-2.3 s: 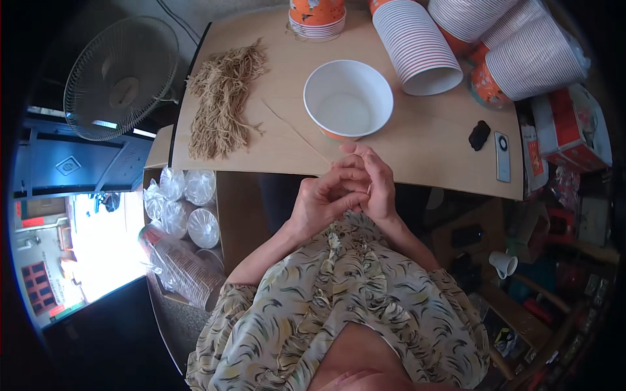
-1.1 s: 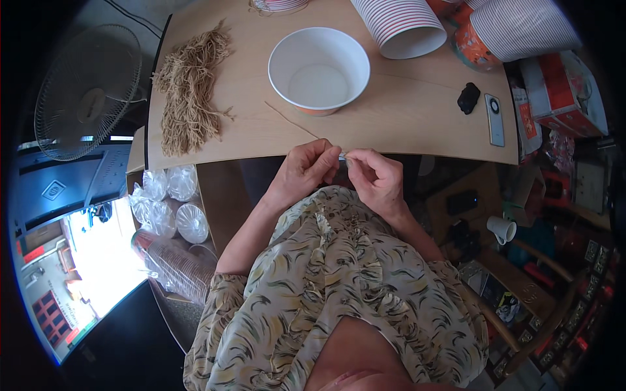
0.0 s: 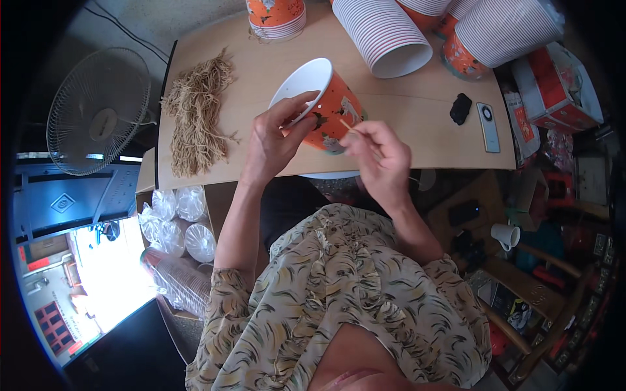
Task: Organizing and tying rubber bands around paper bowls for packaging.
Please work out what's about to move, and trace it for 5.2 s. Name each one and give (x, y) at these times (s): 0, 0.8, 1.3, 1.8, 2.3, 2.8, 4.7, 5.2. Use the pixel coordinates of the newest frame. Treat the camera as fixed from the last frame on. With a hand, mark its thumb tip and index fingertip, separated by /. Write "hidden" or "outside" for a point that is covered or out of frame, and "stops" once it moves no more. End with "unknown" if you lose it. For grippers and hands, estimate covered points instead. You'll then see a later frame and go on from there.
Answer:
orange paper bowl with white inside: (317, 104) (299, 100) (299, 105) (298, 105) (302, 104) (287, 103) (256, 112) (256, 112)
piece of tan twine: (358, 135) (333, 127) (336, 140) (337, 135) (340, 126) (342, 120) stops
left hand: (313, 120)/(314, 97) (313, 127)/(322, 106) (327, 142)/(326, 133) (332, 139)/(333, 135) (336, 136)/(338, 129) (322, 134)/(313, 127) (331, 113)/(330, 132) (326, 114)/(329, 131)
right hand: (355, 135)/(355, 133) (328, 128)/(332, 126) (336, 135)/(336, 135) (338, 134)/(337, 133) (343, 130)/(346, 119) (358, 117)/(356, 120) (359, 108)/(352, 113) (352, 119)/(350, 120)

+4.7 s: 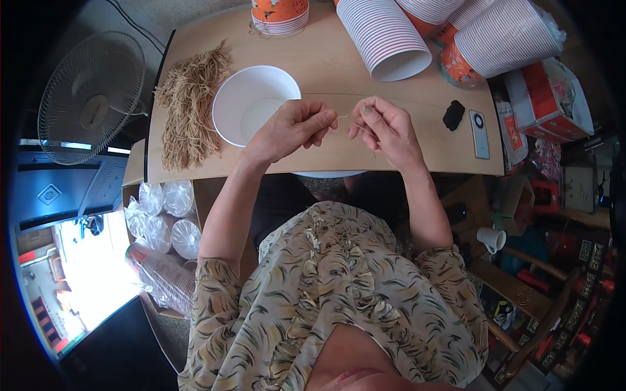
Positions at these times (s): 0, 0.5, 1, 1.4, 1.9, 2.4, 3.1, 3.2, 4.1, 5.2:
piece of tan twine: (343, 116) (342, 119) (338, 118) (332, 116) (324, 117) (325, 121) (318, 114) (319, 113) (319, 121) (322, 119)
left hand: (334, 112)/(331, 131) (329, 113)/(330, 129) (326, 124)/(331, 127) (323, 126)/(327, 121) (319, 123)/(317, 109) (315, 127)/(314, 120) (309, 120)/(310, 118) (309, 119)/(310, 117) (311, 124)/(313, 119) (313, 124)/(316, 122)
right hand: (361, 109)/(354, 113) (354, 119)/(351, 119) (349, 115)/(346, 114) (339, 111)/(336, 110) (328, 113)/(329, 115) (325, 117)/(325, 117) (332, 110)/(324, 108) (331, 112)/(324, 109) (326, 129)/(326, 121) (338, 114)/(328, 118)

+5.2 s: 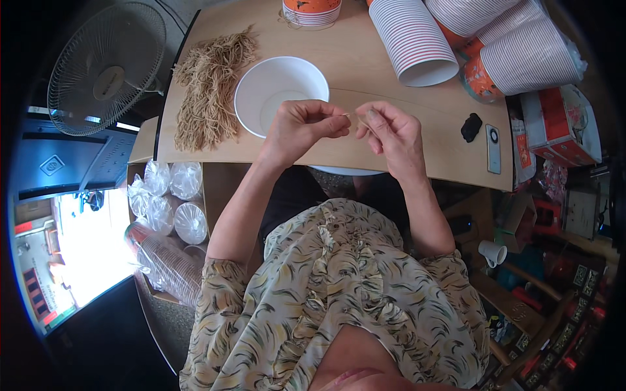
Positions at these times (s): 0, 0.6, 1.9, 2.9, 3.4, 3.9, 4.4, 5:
piece of tan twine: (352, 114) (346, 119) (347, 124) (346, 122) (348, 122) (351, 119) (374, 135) (397, 134)
left hand: (343, 118)/(345, 117) (342, 118)/(343, 116) (342, 127)/(335, 110) (338, 121)/(338, 108) (329, 127)/(342, 104) (337, 128)/(348, 102) (350, 136)/(352, 132) (341, 143)/(344, 115)
right hand: (369, 111)/(358, 115) (352, 117)/(345, 113) (352, 120)/(349, 123) (353, 116)/(351, 122) (357, 113)/(356, 119) (364, 110)/(361, 114) (382, 141)/(384, 146) (434, 138)/(431, 140)

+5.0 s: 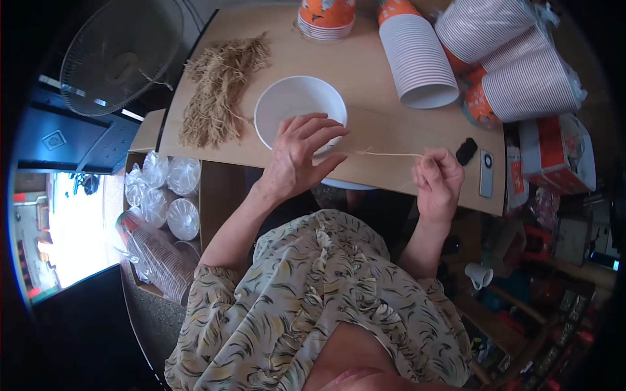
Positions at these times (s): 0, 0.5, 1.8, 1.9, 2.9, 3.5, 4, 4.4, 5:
orange paper bowl with white inside: (300, 112) (300, 112) (321, 93) (323, 94) (322, 98) stops
piece of tan twine: (393, 153) (395, 160) (370, 114) (370, 120) (356, 147) (358, 136) (357, 138) (358, 138) (359, 122)
left hand: (339, 157)/(345, 131) (360, 160)/(362, 153) (346, 140)/(351, 131) (350, 143)/(360, 138) (300, 172)/(302, 172) (328, 180)/(323, 173) (315, 167)/(314, 164) (319, 152)/(321, 176) (279, 115)/(289, 99)
right hand: (427, 160)/(424, 162) (427, 169)/(425, 171) (389, 183)/(371, 138) (381, 183)/(363, 140) (353, 179)/(352, 170) (334, 169)/(334, 161) (340, 171)/(340, 170) (340, 171)/(342, 170) (357, 157)/(357, 151)

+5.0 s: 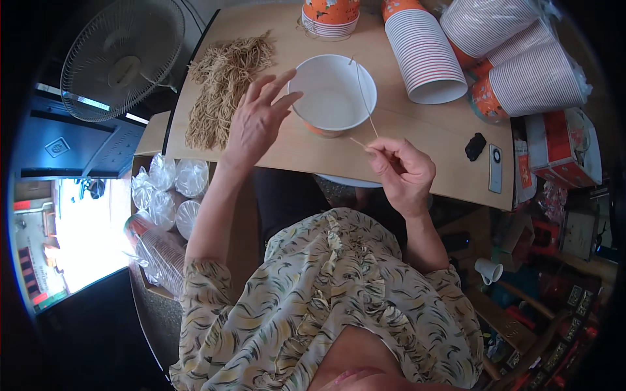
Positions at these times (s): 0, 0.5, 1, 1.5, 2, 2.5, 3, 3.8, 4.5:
orange paper bowl with white inside: (332, 95) (319, 107) (320, 106) (326, 110) (322, 112) (324, 116) (333, 115) (327, 110) (329, 117)
piece of tan twine: (372, 119) (363, 105) (367, 102) (374, 103) (369, 117) (365, 122) (328, 132) (331, 125) (337, 141)
left hand: (288, 113)/(298, 97) (303, 109)/(303, 100) (313, 116)/(314, 108) (328, 130)/(328, 124) (322, 158)/(332, 149) (313, 134)/(312, 127) (318, 113)/(326, 124) (330, 123)/(343, 134) (338, 138)/(343, 150)
right hand: (370, 155)/(370, 149) (350, 133)/(355, 129) (343, 126)/(349, 126) (345, 135)/(350, 134) (341, 159)/(347, 150) (346, 160)/(345, 144) (339, 157)/(332, 147) (359, 130)/(357, 114) (350, 148)/(351, 141)

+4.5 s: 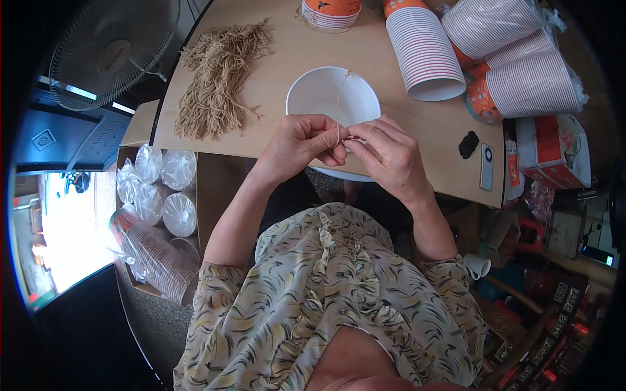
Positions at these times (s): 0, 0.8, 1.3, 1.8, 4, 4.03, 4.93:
orange paper bowl with white inside: (333, 107) (333, 107) (333, 107) (335, 108) (354, 111) stops
piece of tan twine: (340, 133) (346, 131) (353, 135) (344, 131) (348, 116) (348, 117) (347, 122)
left hand: (342, 130)/(346, 143) (342, 138)/(343, 145) (338, 140)/(344, 143) (331, 138)/(333, 138) (334, 123)/(333, 122) stops
right hand: (354, 141)/(355, 134) (356, 140)/(354, 131) (363, 140)/(370, 138) (359, 133)/(359, 132) (359, 116)/(355, 107) (360, 117)/(357, 106) (350, 132)/(355, 127)

